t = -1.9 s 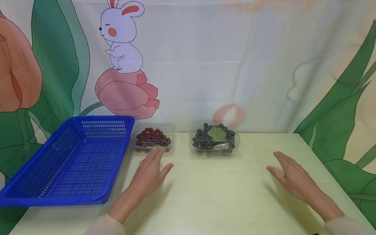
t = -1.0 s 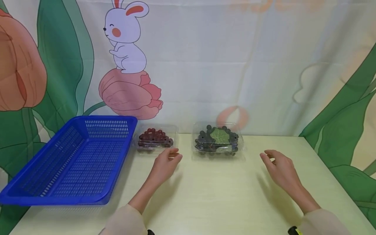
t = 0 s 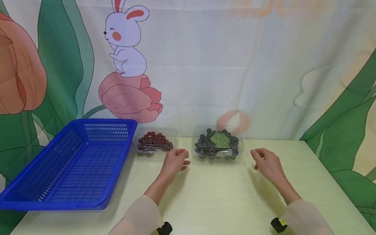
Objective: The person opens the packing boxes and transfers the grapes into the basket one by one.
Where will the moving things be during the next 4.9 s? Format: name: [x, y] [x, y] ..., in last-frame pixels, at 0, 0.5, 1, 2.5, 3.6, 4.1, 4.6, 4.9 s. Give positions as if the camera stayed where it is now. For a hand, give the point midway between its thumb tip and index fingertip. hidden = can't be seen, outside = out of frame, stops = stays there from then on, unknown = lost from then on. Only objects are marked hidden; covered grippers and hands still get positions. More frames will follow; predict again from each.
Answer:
clear plastic box of dark grapes: [217, 144] [217, 144] [217, 144] [218, 144] [218, 146] [218, 149] [218, 151] [218, 152]
left hand: [183, 147] [184, 147] [186, 146] [190, 149] [190, 151] [190, 154] [190, 158] [189, 159]
right hand: [241, 147] [238, 146] [236, 146] [233, 147] [234, 151] [234, 153] stops

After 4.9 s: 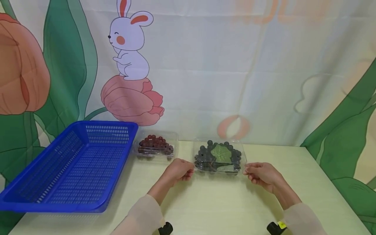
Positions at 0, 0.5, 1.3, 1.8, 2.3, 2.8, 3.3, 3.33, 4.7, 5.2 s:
clear plastic box of dark grapes: [219, 157] [218, 160] [217, 163] [217, 166] [217, 169] [217, 171] [216, 175] [216, 175] [215, 184] [214, 188]
left hand: [189, 164] [188, 166] [188, 169] [188, 173] [187, 175] [186, 177] [184, 181] [184, 181] [182, 191] [180, 195]
right hand: [235, 161] [234, 164] [234, 168] [235, 171] [235, 174] [235, 177] [235, 180] [235, 180] [235, 190] [236, 193]

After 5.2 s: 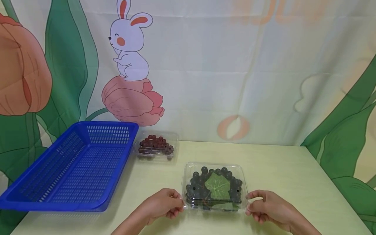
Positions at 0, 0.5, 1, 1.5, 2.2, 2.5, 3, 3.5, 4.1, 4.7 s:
clear plastic box of dark grapes: [214, 187] [214, 190] [214, 193] stops
left hand: [180, 195] [179, 198] [179, 201] [178, 203] [177, 203] [178, 201] stops
right hand: [236, 193] [236, 196] [236, 199] [237, 201] [237, 201] [238, 200] [241, 197] [242, 192] [234, 188] [218, 189]

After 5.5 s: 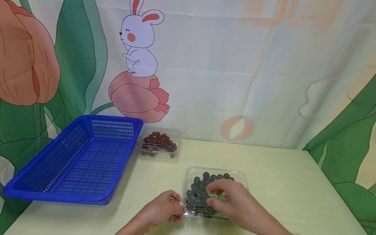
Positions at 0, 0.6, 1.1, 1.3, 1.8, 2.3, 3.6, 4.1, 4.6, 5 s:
right hand: [200, 189] [186, 191] [181, 192] [180, 193] [179, 199] stops

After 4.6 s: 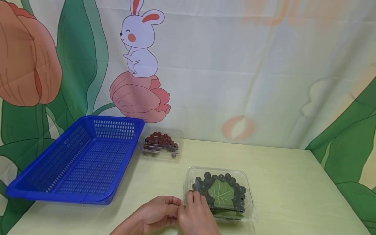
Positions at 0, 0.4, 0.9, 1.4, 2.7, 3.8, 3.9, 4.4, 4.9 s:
right hand: [181, 197] [181, 199] [184, 198] [184, 199] [181, 197] [194, 189] [196, 190] [203, 192] [210, 195]

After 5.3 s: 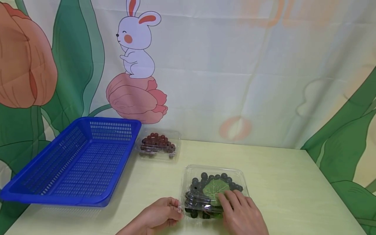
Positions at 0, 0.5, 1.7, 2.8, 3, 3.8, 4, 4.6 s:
right hand: [214, 194] [223, 195] [231, 199] [231, 198] [231, 199] [231, 199] [232, 197] [234, 192]

